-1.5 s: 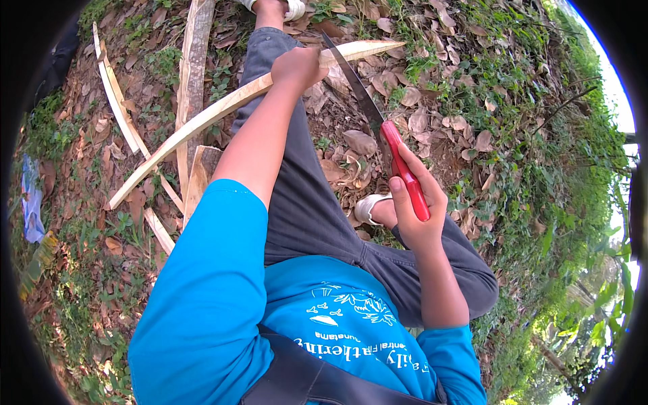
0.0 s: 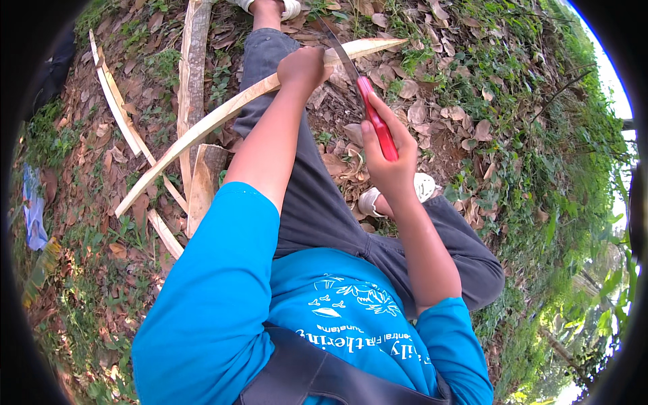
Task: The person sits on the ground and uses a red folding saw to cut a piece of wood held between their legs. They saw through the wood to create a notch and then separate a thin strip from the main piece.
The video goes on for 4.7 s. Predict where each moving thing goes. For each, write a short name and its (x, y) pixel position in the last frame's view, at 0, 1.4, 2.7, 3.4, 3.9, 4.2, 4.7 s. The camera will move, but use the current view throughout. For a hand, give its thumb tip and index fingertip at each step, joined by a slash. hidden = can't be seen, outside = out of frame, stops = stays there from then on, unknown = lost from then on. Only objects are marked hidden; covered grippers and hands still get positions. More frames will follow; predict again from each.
red-handled saw: (362, 86) (367, 113) (401, 164) (398, 151) (398, 150) (377, 98) (354, 69)
left hand: (329, 67)/(318, 57) (322, 61)/(311, 53) (308, 73)/(300, 58) (307, 62)/(297, 51) (324, 72)/(304, 64) (326, 71)/(309, 64) (322, 75)/(313, 59)
right hand: (364, 125)/(372, 97) (372, 164)/(378, 134) (405, 219)/(413, 192) (407, 215)/(412, 187) (409, 209)/(416, 181) (384, 149)/(390, 120) (354, 97)/(358, 74)

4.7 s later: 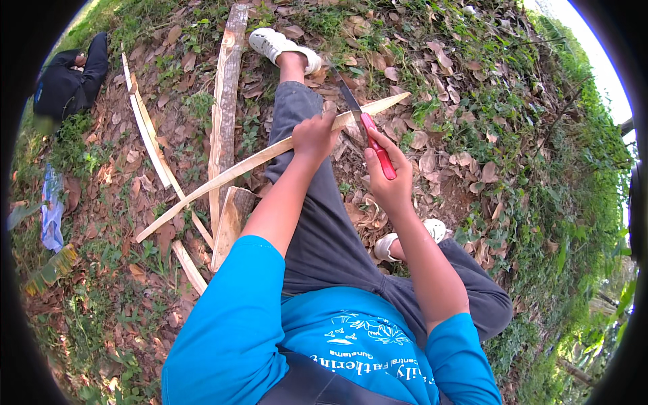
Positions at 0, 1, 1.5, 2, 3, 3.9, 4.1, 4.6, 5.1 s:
red-handled saw: (367, 128) (367, 130) (359, 131) (360, 123) (390, 164) (375, 150) (377, 156) (373, 155) (366, 146)
right hand: (367, 152)/(370, 132) (373, 164)/(375, 144) (360, 162)/(370, 133) (363, 150)/(372, 125) (401, 205)/(412, 176) (384, 190)/(392, 162) (386, 199)/(392, 171) (379, 196)/(389, 167) (373, 188)/(381, 160)

